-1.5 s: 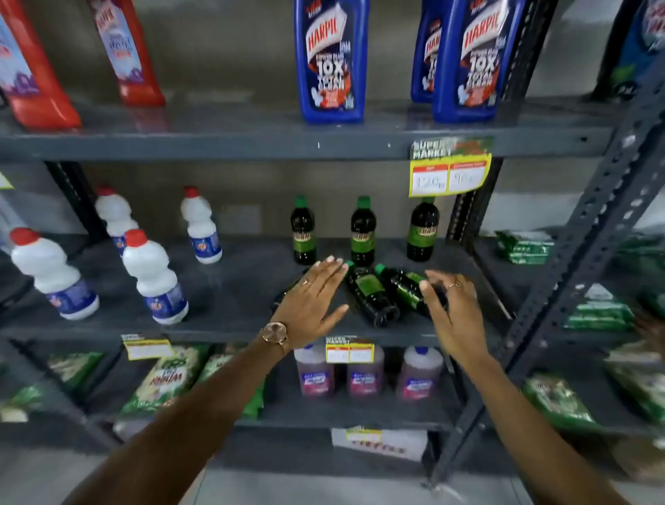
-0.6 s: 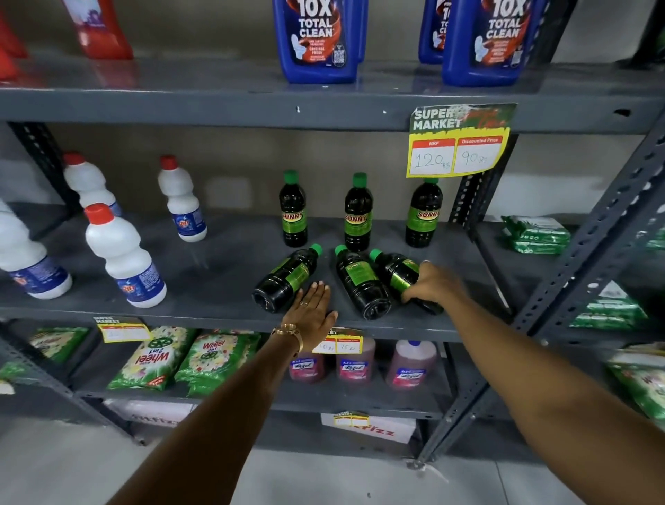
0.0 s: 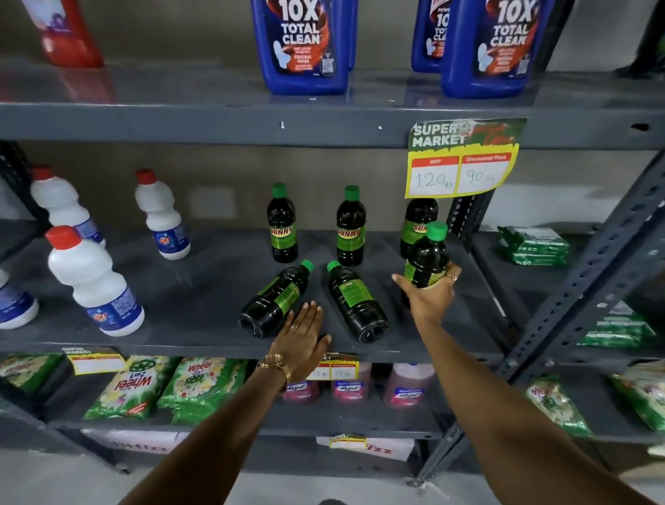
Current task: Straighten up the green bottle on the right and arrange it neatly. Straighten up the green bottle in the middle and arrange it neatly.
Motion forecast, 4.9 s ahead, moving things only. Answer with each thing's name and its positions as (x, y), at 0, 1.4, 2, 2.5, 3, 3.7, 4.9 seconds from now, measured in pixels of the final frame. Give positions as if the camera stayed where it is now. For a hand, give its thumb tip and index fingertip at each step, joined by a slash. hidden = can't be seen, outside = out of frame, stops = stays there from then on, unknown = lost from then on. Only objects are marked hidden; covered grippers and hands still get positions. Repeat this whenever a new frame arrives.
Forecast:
dark bottle with green cap and label: (426, 260) (433, 263) (450, 301) stops
dark bottle with green cap and label: (356, 302) (356, 302) (356, 302) (356, 302) (356, 302) (354, 271) (358, 261)
left hand: (326, 334)/(317, 303) (328, 334)/(317, 303) (327, 334)/(317, 305) (327, 332)/(317, 303) (327, 341)/(315, 294) (233, 307)/(230, 285) (231, 307)/(230, 284)
right hand: (392, 277)/(434, 265) (406, 290)/(436, 271) (419, 330)/(448, 319) (420, 331)/(455, 318) (375, 371)/(426, 330) (330, 281)/(362, 279) (326, 281)/(371, 271)

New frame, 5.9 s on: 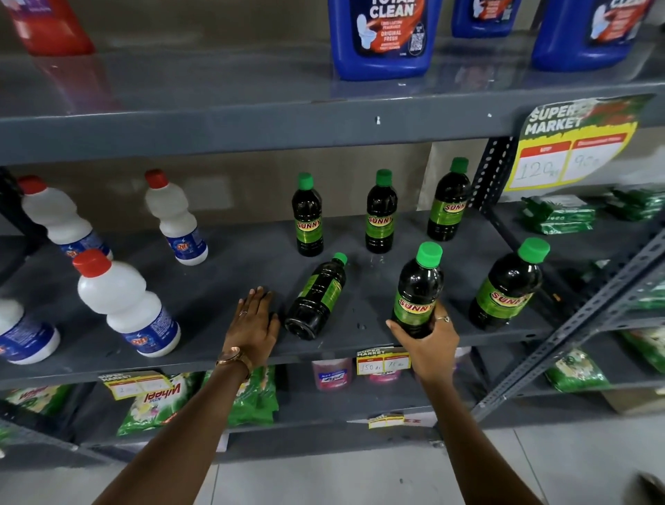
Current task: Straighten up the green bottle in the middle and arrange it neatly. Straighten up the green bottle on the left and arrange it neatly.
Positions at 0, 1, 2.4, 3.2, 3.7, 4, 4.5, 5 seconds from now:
dark bottle with green cap and label: (317, 297) (321, 269) (312, 254) (308, 301) stops
left hand: (273, 312)/(267, 288) (271, 314)/(266, 290) (270, 315)/(265, 289) (272, 329)/(271, 296) (336, 338)/(305, 322) (334, 341)/(303, 327) (334, 340)/(306, 323) (355, 353)/(285, 333)
right hand: (388, 323)/(421, 300) (297, 284)/(325, 279) (288, 291)/(315, 266) (296, 351)/(325, 310) (395, 336)/(417, 305) (396, 338)/(412, 310) (397, 342)/(414, 311) (441, 347)/(451, 319)

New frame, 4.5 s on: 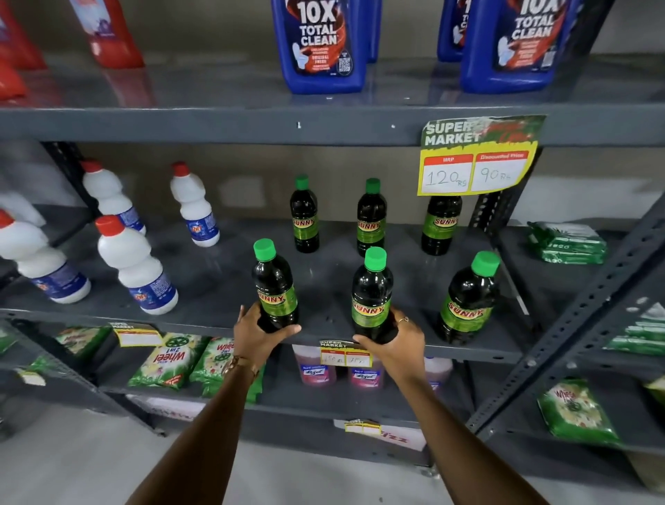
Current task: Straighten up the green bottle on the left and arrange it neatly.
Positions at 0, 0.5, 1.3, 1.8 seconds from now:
left hand: (298, 325)/(278, 306) (306, 336)/(249, 308) (387, 334)/(356, 309) (391, 342)/(352, 305)
right hand: (355, 337)/(380, 313) (385, 345)/(407, 323) (436, 340)/(462, 325) (434, 346)/(479, 316)

